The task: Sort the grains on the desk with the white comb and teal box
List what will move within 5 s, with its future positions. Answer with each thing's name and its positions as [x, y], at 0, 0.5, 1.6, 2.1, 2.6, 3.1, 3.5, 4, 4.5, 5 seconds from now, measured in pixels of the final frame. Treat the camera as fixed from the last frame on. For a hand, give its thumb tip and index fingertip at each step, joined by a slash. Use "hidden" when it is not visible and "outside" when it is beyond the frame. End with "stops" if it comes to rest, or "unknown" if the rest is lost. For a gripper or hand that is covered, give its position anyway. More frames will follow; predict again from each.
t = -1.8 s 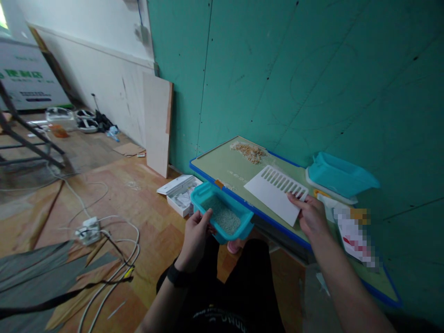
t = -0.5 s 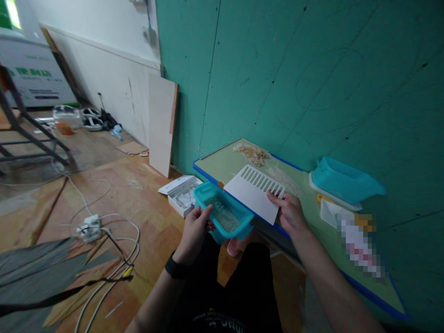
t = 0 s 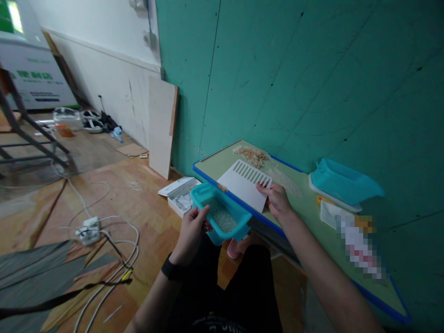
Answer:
white slotted comb: [245, 184] [266, 181] [262, 199] [273, 183] [256, 191] [260, 174] [242, 183] [242, 183] [279, 190] [315, 197]
teal box with grains: [221, 214] [222, 214] [236, 221] [231, 218] [228, 216] [218, 209] [218, 210] [220, 211] [225, 216] [224, 216]
left hand: [212, 205]/[206, 216] [214, 205]/[207, 217] [231, 209]/[223, 221] [222, 207]/[215, 219] [220, 205]/[214, 218] [211, 201]/[204, 212] [211, 200]/[205, 210] [213, 202]/[206, 214] [218, 208]/[211, 219] [217, 211]/[210, 221]
right hand: [254, 185]/[258, 185] [277, 184]/[279, 183] [273, 200]/[275, 201] [279, 184]/[285, 185] [264, 193]/[268, 193] [266, 174]/[272, 174] [251, 183]/[256, 182] [252, 184]/[257, 185] unknown

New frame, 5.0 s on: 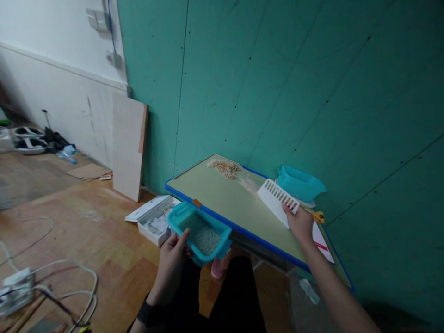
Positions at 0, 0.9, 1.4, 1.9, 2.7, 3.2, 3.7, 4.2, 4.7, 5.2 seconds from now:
white slotted comb: [278, 201] [244, 180] [233, 190] [265, 197] [247, 209] [265, 209] [246, 213] [254, 208] [248, 204] [236, 199]
teal box with grains: [199, 233] [200, 234] [200, 233] [201, 234] [213, 240] [211, 240] [211, 239] [207, 237] [204, 236] [198, 232]
left hand: [191, 229]/[185, 242] [191, 231]/[185, 243] [192, 231]/[185, 241] [192, 232]/[187, 241] [204, 235]/[199, 247] [201, 235]/[197, 247] [202, 234]/[197, 247] [196, 232]/[193, 246] [192, 231]/[188, 246] [190, 228]/[184, 240]
right hand: [283, 204]/[284, 209] [250, 183]/[252, 189] [243, 192]/[245, 198] [273, 201]/[273, 205] [256, 217]/[253, 218] [274, 211]/[275, 210] [256, 212]/[258, 212] [263, 208]/[266, 207] [257, 206]/[260, 205] [243, 198]/[248, 199]

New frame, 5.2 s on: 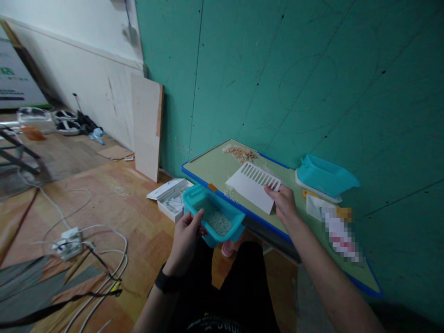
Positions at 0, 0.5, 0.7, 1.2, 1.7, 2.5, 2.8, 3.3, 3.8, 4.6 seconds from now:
white slotted comb: [253, 186] [250, 189] [247, 191] [241, 186] [258, 172] [235, 183] [233, 170] [233, 177] [307, 203] [297, 189]
right hand: [262, 186]/[266, 187] [259, 189]/[263, 191] [258, 190]/[261, 191] [251, 185]/[255, 186] [264, 173]/[269, 172] [246, 182]/[250, 183] [240, 170]/[245, 170] [241, 177]/[246, 177] [314, 211]/[316, 211] [305, 192]/[304, 197]

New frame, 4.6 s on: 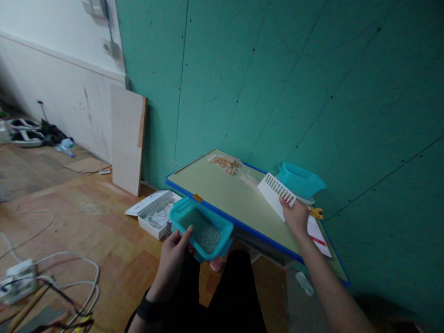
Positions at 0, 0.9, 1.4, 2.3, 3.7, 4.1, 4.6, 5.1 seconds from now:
white slotted comb: [276, 194] [246, 179] [235, 184] [247, 178] [277, 201] [260, 199] [228, 189] [230, 192]
right hand: [282, 197]/[283, 202] [253, 183]/[254, 185] [241, 189]/[243, 194] [253, 182]/[255, 186] [285, 209]/[285, 209] [267, 207]/[265, 210] [238, 196]/[237, 200] [239, 196]/[239, 200]

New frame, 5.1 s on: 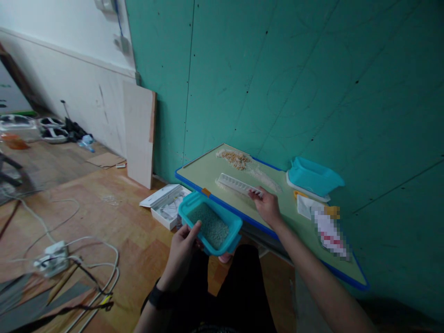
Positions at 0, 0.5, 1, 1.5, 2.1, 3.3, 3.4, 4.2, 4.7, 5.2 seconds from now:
white slotted comb: [239, 187] [233, 180] [269, 184] [278, 204] [263, 201] [236, 195] [236, 195] [264, 195] [235, 186] [239, 189]
left hand: [203, 222]/[198, 235] [202, 222]/[198, 234] [201, 224]/[196, 236] [208, 226]/[204, 238] [211, 216]/[206, 230] [206, 217]/[202, 227] [206, 218]/[202, 228] [205, 220]/[201, 229] [201, 214]/[196, 224] [199, 214]/[195, 224]
right hand: [249, 191]/[249, 195] [241, 184]/[241, 188] [276, 191]/[277, 193] [287, 204]/[290, 199] [271, 201]/[274, 197] [246, 195]/[250, 192] [247, 195]/[250, 192] [273, 197]/[277, 192] [244, 186]/[248, 184] [248, 189]/[253, 186]

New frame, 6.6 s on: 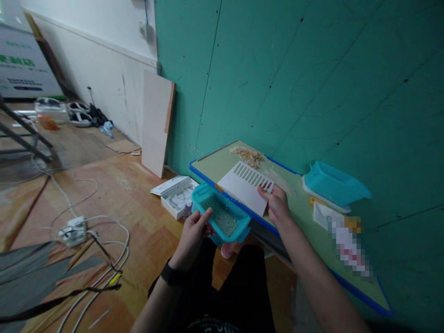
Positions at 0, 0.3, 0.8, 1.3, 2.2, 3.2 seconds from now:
white slotted comb: [246, 187] [249, 183] [260, 180] [274, 188] [249, 190] [240, 180]
right hand: [255, 187]/[260, 185] [258, 184]/[262, 182] [270, 182]/[275, 179] [282, 189]/[285, 186] [259, 190]/[264, 188] [249, 181]/[253, 178]

